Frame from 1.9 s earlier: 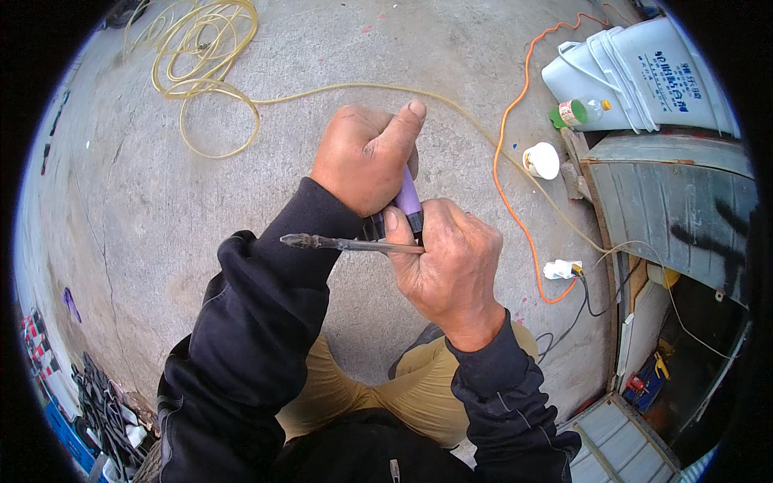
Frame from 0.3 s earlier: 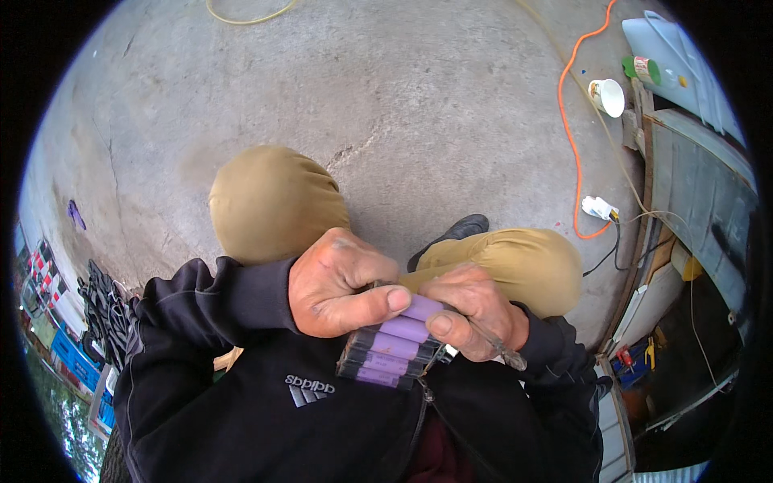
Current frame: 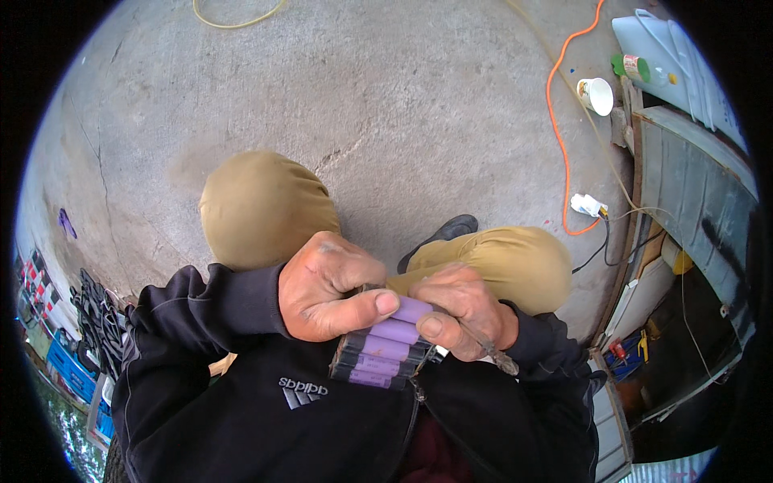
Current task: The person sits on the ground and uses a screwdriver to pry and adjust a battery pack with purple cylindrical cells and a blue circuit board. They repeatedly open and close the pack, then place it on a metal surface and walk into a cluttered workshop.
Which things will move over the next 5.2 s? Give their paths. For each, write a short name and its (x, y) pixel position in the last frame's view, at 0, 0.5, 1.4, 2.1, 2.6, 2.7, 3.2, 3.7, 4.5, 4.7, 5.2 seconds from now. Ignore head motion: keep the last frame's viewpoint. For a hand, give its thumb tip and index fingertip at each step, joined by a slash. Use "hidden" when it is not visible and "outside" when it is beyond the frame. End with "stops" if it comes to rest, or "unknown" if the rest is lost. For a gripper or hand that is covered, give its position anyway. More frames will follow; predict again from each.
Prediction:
purple battery pack with blue circuit board: (386, 342) (496, 191) (506, 190) (498, 152) (506, 160) (502, 162) (490, 116) (499, 117) (466, 135) stops
yellow-handled screwdriver: (481, 342) (620, 242) (640, 239) (596, 202) (619, 216) (612, 213) (590, 206) (589, 211) (539, 208) (534, 214) (530, 219)
left hand: (393, 305)/(348, 306) (450, 200)/(466, 197) (462, 227)/(468, 171) (428, 192)/(482, 170) (410, 144)/(430, 74) (415, 137)/(450, 99) (451, 166)/(436, 82) (460, 167)/(451, 86) (451, 147)/(454, 191) (453, 157)/(452, 191) (453, 148)/(460, 128)
right hand: (415, 329)/(440, 320) (572, 210)/(506, 210) (632, 204)/(548, 189) (551, 198)/(500, 189) (576, 203)/(515, 148) (569, 199)/(508, 156) (532, 199)/(502, 143) (512, 207)/(478, 154) (481, 194)/(437, 192) (478, 197)/(437, 209) (470, 200)/(435, 210)

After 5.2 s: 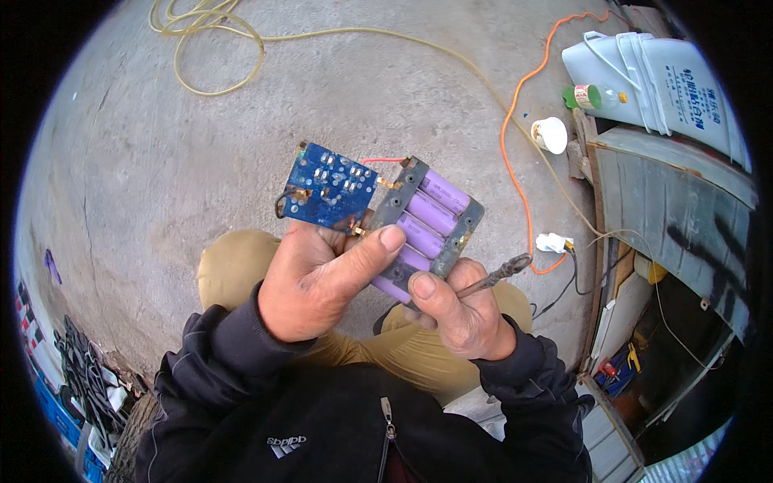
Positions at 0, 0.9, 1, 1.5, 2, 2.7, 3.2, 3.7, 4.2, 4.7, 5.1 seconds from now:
purple battery pack with blue circuit board: (409, 223) (438, 202) (443, 198) (319, 117) (304, 131) (424, 202) stops
yellow-handled screwdriver: (473, 287) (510, 263) (513, 264) (413, 309) (478, 279) (478, 250) (465, 248) (460, 242) (457, 224) (454, 217) (457, 214)
left hand: (398, 238)/(406, 214) (408, 225)/(415, 230) (432, 272)/(445, 218) (271, 152)/(296, 107) (212, 136)/(269, 106) (419, 198)/(414, 191) (406, 238)/(410, 206) (405, 234)/(413, 210) (407, 235)/(413, 209) stops
right hand: (416, 281)/(390, 289) (460, 249)/(416, 271) (465, 249)/(416, 262) (386, 316)/(374, 313) (452, 331)/(488, 262) (488, 281)/(491, 258) (475, 276)/(476, 255) (474, 270)/(473, 251) (476, 245)/(470, 229) (467, 233)/(466, 226) (476, 239)/(470, 227)

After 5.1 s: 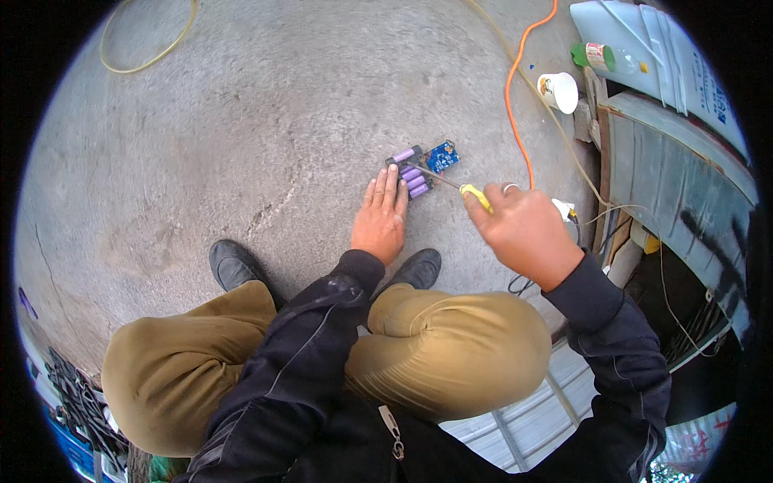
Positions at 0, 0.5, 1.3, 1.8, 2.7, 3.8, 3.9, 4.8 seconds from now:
purple battery pack with blue circuit board: (413, 171) (413, 171) (410, 172) (407, 172) (402, 188) stops
yellow-handled screwdriver: (464, 188) (473, 176) (477, 161) (460, 142) (442, 134) (465, 237) (466, 235) (489, 183)
left hand: (398, 213)/(400, 180) (396, 216)/(400, 182) (393, 220)/(397, 186) (391, 224)/(396, 187) (392, 175)/(369, 171) (391, 177)/(370, 173) (390, 176)/(370, 173) (402, 184)/(369, 168)
right hand: (489, 221)/(482, 205) (494, 189)/(490, 174) (494, 164)/(501, 158) (472, 139)/(488, 129) (454, 81)/(455, 86) (485, 265)/(485, 256) (498, 255)/(493, 248) (523, 154)/(513, 162)

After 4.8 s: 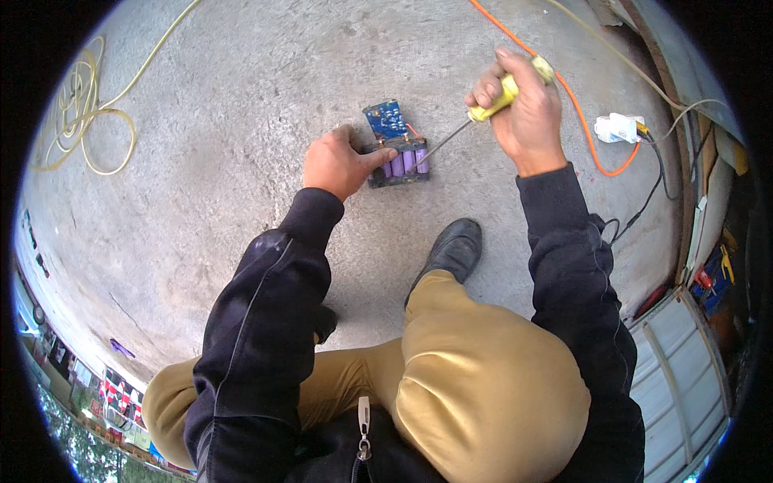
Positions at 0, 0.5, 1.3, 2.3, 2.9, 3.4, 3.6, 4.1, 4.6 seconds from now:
purple battery pack with blue circuit board: (397, 158) (400, 161) (400, 170) (420, 156) (413, 188) (369, 184) (368, 187) (373, 190) (375, 191)
yellow-handled screwdriver: (477, 115) (414, 82) (435, 96) (471, 138) (525, 191) (481, 197) (475, 201) (484, 213) (488, 212)
left hand: (393, 154)/(354, 151) (393, 158)/(354, 161) (392, 169)/(363, 153) (388, 175)/(369, 171) (356, 88)/(390, 139) (330, 93)/(334, 141) (328, 105)/(333, 144) (332, 105)/(340, 146) (334, 106)/(340, 149)
right hand: (504, 54)/(498, 71) (382, 26)/(396, 40) (422, 34)/(428, 48) (442, 146)/(455, 142) (482, 210)/(481, 189) (419, 216)/(419, 182) (418, 217)/(424, 209) (427, 220)/(429, 211) (435, 219)/(437, 211)

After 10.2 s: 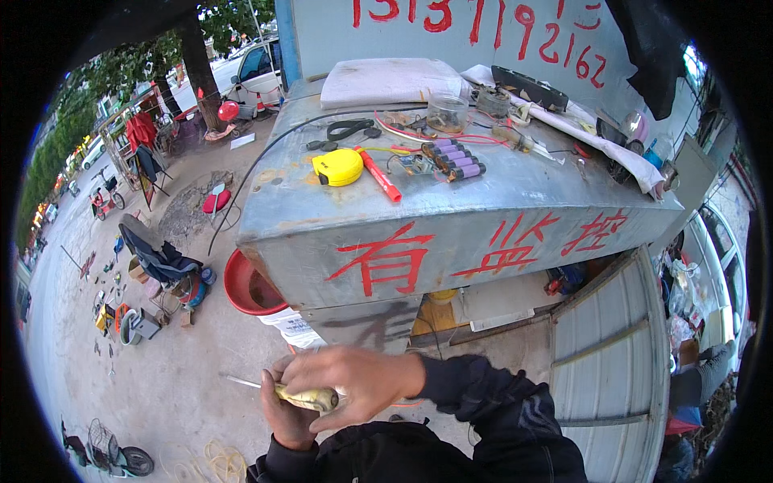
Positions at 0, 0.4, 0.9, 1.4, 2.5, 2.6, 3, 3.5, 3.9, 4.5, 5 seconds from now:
yellow-handled screwdriver: (284, 391) (253, 427) (252, 437) (249, 445) (276, 436) (279, 451) (235, 467) outside (162, 435) (141, 297) (143, 235)
yellow tape measure: (338, 167) (338, 167) (338, 167) (327, 163) (299, 416) (297, 432) (243, 454) (209, 479) (175, 416) (157, 291) (155, 240)
red marker pen: (379, 175) (375, 167) (403, 154) (320, 151) (294, 405) (288, 425) (232, 451) (198, 456) (171, 391) (164, 271) (166, 228)
left hand: (257, 376)/(288, 358) (242, 413)/(258, 406) (240, 424)/(255, 419) (237, 431)/(249, 428) (260, 421)/(277, 408) (270, 432)/(281, 421) (238, 457)/(239, 448) (199, 481)/(202, 472) (173, 430)/(165, 413) (146, 291)/(153, 289) (144, 235)/(156, 234)
right hand: (313, 417)/(293, 383) (380, 186)/(394, 174) (417, 192)/(418, 167) (320, 177)/(348, 146) (298, 437)/(290, 391) (297, 449)/(286, 410) (246, 467)/(228, 439) (203, 469)/(211, 470) (174, 404)/(175, 408) (160, 282)/(159, 287) (160, 237)/(160, 241)

